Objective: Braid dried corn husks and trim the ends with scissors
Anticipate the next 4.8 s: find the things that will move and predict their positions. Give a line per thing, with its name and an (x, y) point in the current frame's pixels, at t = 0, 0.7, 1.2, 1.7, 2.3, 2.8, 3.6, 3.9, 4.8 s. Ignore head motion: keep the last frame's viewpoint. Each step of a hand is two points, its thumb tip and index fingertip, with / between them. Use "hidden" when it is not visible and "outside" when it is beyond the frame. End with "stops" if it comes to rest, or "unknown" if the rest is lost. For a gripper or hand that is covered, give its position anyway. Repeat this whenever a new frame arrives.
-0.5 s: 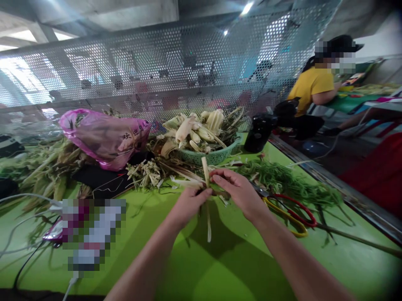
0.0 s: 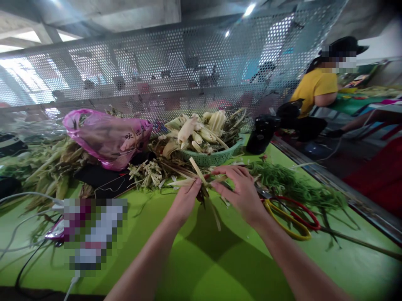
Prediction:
pale corn husk braid: (204, 185) (207, 184) (209, 185) (207, 185) (207, 185) (205, 183) (206, 186) (210, 186) (212, 189)
left hand: (203, 178)/(210, 177) (204, 180)/(210, 175) (192, 175)/(189, 164) (206, 186)/(207, 192) (208, 188)/(208, 192) (206, 181)/(206, 186) (207, 184)/(208, 189) (212, 188)/(213, 193) (216, 198)/(217, 205)
right hand: (212, 183)/(212, 177) (209, 186)/(209, 186) (210, 187)/(213, 187) (213, 185)/(211, 179) (219, 179)/(219, 172) (209, 187)/(212, 192) (211, 182)/(210, 185) (213, 180)/(214, 185) (212, 184)/(215, 188)

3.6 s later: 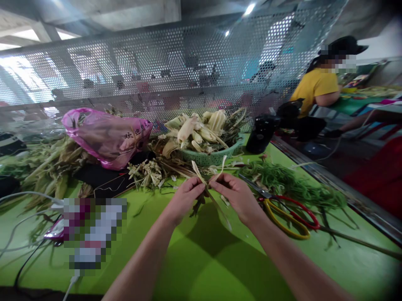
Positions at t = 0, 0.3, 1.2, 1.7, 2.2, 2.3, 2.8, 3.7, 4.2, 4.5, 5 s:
left hand: (207, 183)/(208, 189) (212, 188)/(213, 193) (216, 198)/(217, 204) (211, 186)/(211, 186) (210, 185)/(206, 194) (210, 186)/(208, 193) (203, 179)/(201, 183) (212, 189)/(208, 189) (205, 181)/(201, 183) (201, 180)/(198, 187) (204, 179)/(198, 187)
right hand: (211, 181)/(210, 184) (213, 180)/(214, 184) (212, 183)/(214, 188) (214, 180)/(213, 181) (213, 181)/(217, 185) (213, 181)/(217, 185) (213, 180)/(214, 179) (211, 184)/(212, 186) (206, 188)/(207, 189) stops

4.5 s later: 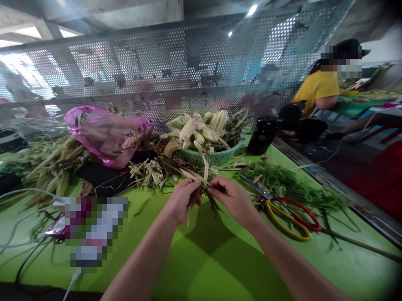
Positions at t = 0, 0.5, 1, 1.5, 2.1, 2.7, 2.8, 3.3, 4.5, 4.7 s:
pale corn husk braid: (204, 185) (204, 185) (206, 186) (210, 188) (211, 190) (213, 189) (212, 189) (204, 185) (200, 182) (206, 184)
left hand: (204, 180)/(200, 187) (206, 179)/(200, 187) (208, 182)/(208, 185) (213, 194)/(217, 191) (217, 200)/(218, 204) (214, 188)/(215, 191) (215, 189)/(218, 190) (205, 181)/(203, 189) (205, 183)/(203, 180) (209, 185)/(209, 183)
right hand: (207, 189)/(209, 191) (208, 188)/(211, 192) (208, 187)/(208, 187) (213, 184)/(215, 187) (210, 188)/(215, 189) (215, 180)/(217, 185) (215, 180)/(217, 185) (207, 189)/(211, 192) (202, 199)/(199, 201) (214, 184)/(214, 186)

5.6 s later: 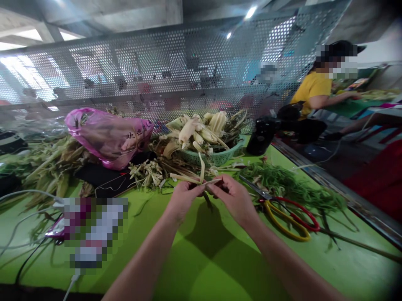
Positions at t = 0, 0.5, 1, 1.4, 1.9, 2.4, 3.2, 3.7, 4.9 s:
pale corn husk braid: (204, 184) (204, 186) (205, 185) (201, 185) (204, 185) (210, 186) (203, 189) (205, 190) (205, 192)
left hand: (208, 186)/(208, 184) (205, 190)/(206, 186) (210, 189)/(209, 188) (206, 183)/(205, 182) (209, 194)/(207, 196) (214, 197)/(216, 200) (209, 199)/(202, 202) (205, 198)/(203, 201) (211, 201)/(213, 201)
right hand: (210, 185)/(212, 186) (209, 188)/(208, 186) (213, 181)/(214, 180) (207, 187)/(207, 186) (208, 189)/(205, 189) (211, 183)/(211, 179) (209, 191)/(206, 190) (212, 189)/(210, 189) (215, 193)/(208, 195)

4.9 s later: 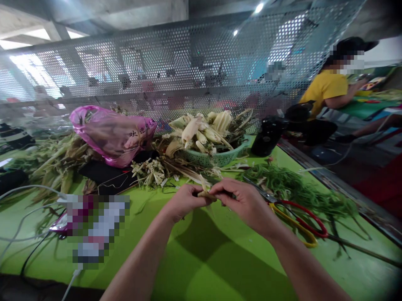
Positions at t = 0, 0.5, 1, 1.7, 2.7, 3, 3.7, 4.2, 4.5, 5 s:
pale corn husk braid: (207, 193) (206, 196) (208, 192) (197, 180) (198, 182) (201, 182) (206, 185) (215, 192) (213, 192) (226, 199)
left hand: (213, 202)/(215, 202) (209, 205)/(204, 208) (214, 200)/(205, 205) (202, 178)/(204, 178) (203, 177)/(203, 180) (205, 178)/(202, 182) (205, 177)/(200, 186) (218, 189)/(216, 200) (222, 201)/(221, 202) (230, 207)/(230, 217)
right hand: (218, 194)/(211, 196) (215, 196)/(208, 197) (219, 188)/(217, 184) (199, 204)/(193, 203) (208, 204)/(207, 208) (208, 188)/(211, 191) (216, 181)/(218, 186) (222, 177)/(223, 183) (218, 184)/(218, 169) (221, 181)/(222, 184)

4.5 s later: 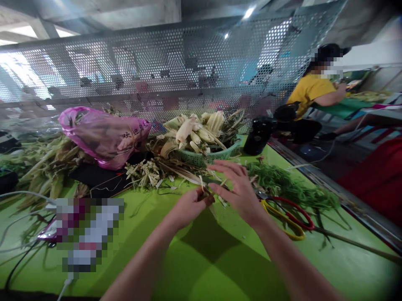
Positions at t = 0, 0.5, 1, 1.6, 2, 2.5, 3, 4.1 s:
pale corn husk braid: (207, 191) (219, 198) (208, 186) (206, 186) (202, 188) (197, 181) (202, 184) (202, 185)
left hand: (216, 199)/(215, 200) (224, 205)/(224, 215) (208, 183)/(213, 195) (205, 182)/(205, 188) (202, 180)/(201, 188) (195, 176)/(195, 179) (205, 182)/(204, 183) (200, 181)/(201, 183)
right hand: (211, 183)/(212, 168) (215, 180)/(216, 183) (212, 179)/(212, 179) (209, 183)/(211, 186) (206, 187)/(212, 194) (211, 181)/(214, 178) (203, 189)/(208, 195) (208, 185)/(207, 185)

